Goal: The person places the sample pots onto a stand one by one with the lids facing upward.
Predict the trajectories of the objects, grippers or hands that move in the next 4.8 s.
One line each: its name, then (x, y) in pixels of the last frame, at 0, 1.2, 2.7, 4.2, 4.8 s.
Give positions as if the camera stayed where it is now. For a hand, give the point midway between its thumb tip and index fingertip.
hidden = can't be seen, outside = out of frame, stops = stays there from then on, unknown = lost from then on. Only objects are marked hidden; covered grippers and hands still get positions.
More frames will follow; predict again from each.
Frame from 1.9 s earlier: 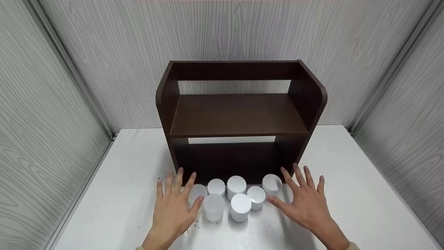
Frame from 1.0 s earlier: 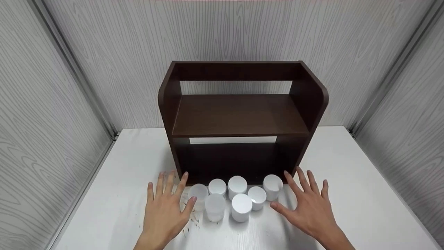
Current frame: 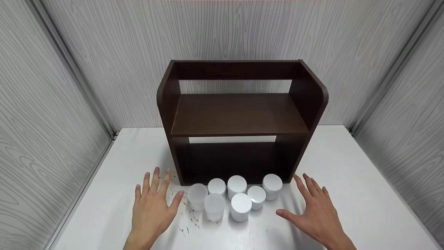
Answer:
left hand: (173, 177) (171, 154) (175, 143) stops
right hand: (283, 189) (279, 184) (270, 178) (272, 183) (272, 183)

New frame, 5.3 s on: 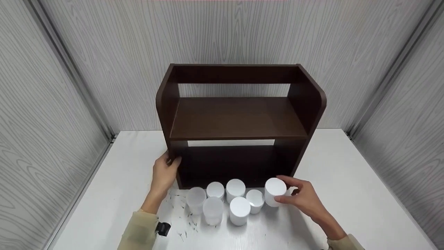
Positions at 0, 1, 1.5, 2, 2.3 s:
white lidded sample pot: (275, 192) (270, 174) (264, 157) (256, 135) (247, 122)
right hand: (273, 184) (270, 165) (263, 148) (254, 125) (246, 112)

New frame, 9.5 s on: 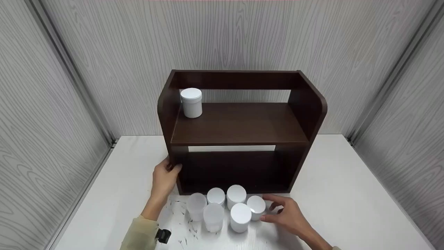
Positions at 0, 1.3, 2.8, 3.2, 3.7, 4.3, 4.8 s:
white lidded sample pot: (256, 207) (256, 207) (258, 207) (258, 207) (259, 207) (263, 203) (266, 193)
right hand: (257, 202) (253, 202) (254, 202) (255, 202) (256, 201) (261, 196) (264, 187)

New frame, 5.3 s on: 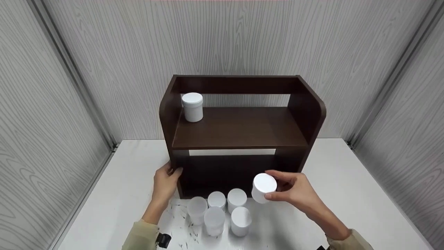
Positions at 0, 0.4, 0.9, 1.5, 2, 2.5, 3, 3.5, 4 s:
white lidded sample pot: (264, 187) (259, 178) (245, 163) (223, 142) (208, 127) (197, 122) (194, 121) (193, 122) (190, 122)
right hand: (262, 181) (257, 172) (245, 156) (220, 134) (205, 117) (194, 113) (191, 113) (189, 112) (187, 112)

